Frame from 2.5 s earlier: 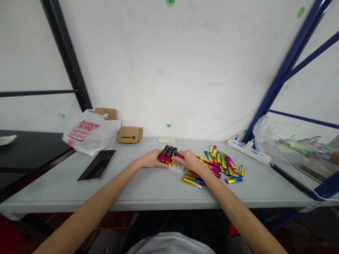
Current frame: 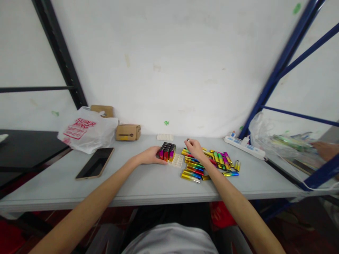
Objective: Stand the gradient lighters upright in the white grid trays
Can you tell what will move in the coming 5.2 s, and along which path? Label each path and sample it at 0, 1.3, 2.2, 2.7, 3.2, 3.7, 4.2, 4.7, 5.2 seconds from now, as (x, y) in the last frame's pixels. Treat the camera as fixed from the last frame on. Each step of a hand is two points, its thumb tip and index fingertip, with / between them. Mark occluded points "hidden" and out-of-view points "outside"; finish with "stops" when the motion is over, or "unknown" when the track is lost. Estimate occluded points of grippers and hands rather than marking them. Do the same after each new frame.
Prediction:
silver-gold gradient lighter: (189, 143) (173, 158) stops
red-gold gradient lighter: hidden (197, 148) (198, 147) (198, 139) (196, 139) (196, 142) (189, 147) (187, 144) (180, 147)
right hand: (185, 141)/(189, 147) (172, 155)/(177, 160) (198, 147)/(198, 147) (198, 140)/(196, 140) (197, 133)/(196, 144) (195, 137)/(197, 145) (187, 141)/(191, 150) (187, 138)/(182, 144) (182, 143)/(184, 143)

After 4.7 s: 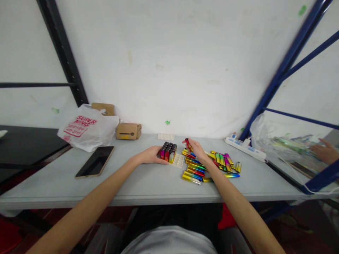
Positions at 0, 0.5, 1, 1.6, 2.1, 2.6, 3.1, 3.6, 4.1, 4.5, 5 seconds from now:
red-gold gradient lighter: (188, 145) (181, 148) (179, 150) (178, 150) (178, 150) (178, 150) (178, 150) (178, 150) (178, 150) (178, 150) hidden
green-gold gradient lighter: hidden hidden hidden (190, 148) (189, 149) (187, 143) (187, 143) (187, 146) (185, 148) (181, 152) (179, 151)
right hand: (189, 138)/(183, 144) (184, 143)/(185, 143) (178, 150)/(179, 148) (189, 149)/(188, 145) (190, 149)/(189, 149) (189, 139)/(187, 139) (189, 137)/(187, 140) (186, 141)/(187, 149) (185, 140)/(181, 144) (181, 146)/(184, 148) (177, 151)/(181, 151)

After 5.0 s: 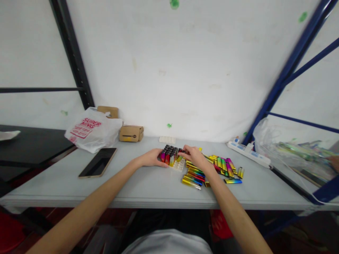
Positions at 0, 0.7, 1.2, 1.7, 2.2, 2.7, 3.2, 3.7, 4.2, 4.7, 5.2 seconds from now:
blue-gold gradient lighter: hidden hidden (190, 158) (191, 156) (193, 148) (194, 146) (192, 149) (189, 154) (181, 156) (179, 155) (178, 158)
right hand: (178, 155)/(182, 155) (184, 148)/(186, 157) (190, 142)/(187, 151) (190, 158)/(189, 157) (188, 147)/(190, 149) (189, 145)/(190, 151) (188, 149)/(192, 154) (187, 147)/(187, 149) (179, 157)/(182, 155) (176, 157)/(178, 147) (187, 179)/(186, 163)

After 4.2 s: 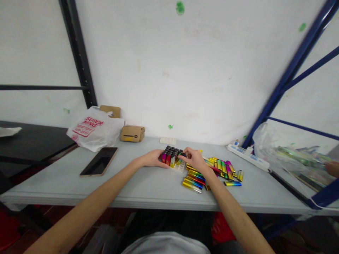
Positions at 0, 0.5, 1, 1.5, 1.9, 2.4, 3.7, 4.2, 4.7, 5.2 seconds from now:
gray-gold gradient lighter: hidden hidden (200, 153) (200, 152) (200, 151) (199, 140) (191, 150) (184, 153) (180, 161) (178, 161)
right hand: (179, 157)/(183, 156) (177, 158)/(179, 148) (187, 179)/(187, 163) (195, 158)/(191, 154) (197, 149)/(200, 150) (197, 141)/(196, 138) (190, 144)/(192, 154) (184, 149)/(185, 149) (180, 160)/(184, 161) (181, 157)/(185, 161)

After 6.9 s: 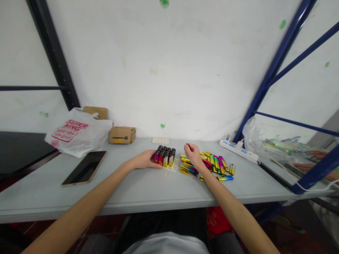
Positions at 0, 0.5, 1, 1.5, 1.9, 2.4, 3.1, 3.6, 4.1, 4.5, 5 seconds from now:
red-gold gradient lighter: (189, 146) (185, 148) (181, 156) (174, 162) (171, 162) stops
blue-gold gradient lighter: hidden hidden hidden hidden hidden hidden (196, 153) (195, 153) (195, 147) (189, 146) (191, 148)
right hand: (183, 145)/(188, 152) (180, 147)/(183, 153) (178, 149)/(183, 156) (172, 159)/(179, 164) (169, 164)/(173, 165) (185, 145)/(186, 151) (195, 151)/(197, 151) (194, 153)/(194, 152) (195, 144)/(194, 147) (188, 141)/(186, 149) (190, 142)/(191, 151)

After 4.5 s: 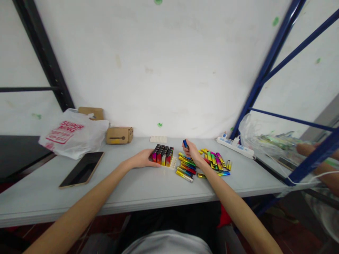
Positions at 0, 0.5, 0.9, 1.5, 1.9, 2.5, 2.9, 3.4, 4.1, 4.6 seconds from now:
blue-gold gradient lighter: (186, 145) (188, 146) (178, 149) (174, 152) (176, 153) (177, 152) (175, 154) stops
dark gold gradient lighter: hidden hidden hidden hidden hidden hidden hidden (186, 154) (187, 144) (188, 145)
right hand: (186, 139)/(184, 147) (187, 140)/(188, 149) (178, 145)/(177, 146) (174, 148)/(176, 147) (175, 151)/(178, 150) (175, 153)/(176, 150) (179, 149)/(177, 144) (182, 156)/(183, 156) (186, 141)/(186, 144) (183, 141)/(186, 150)

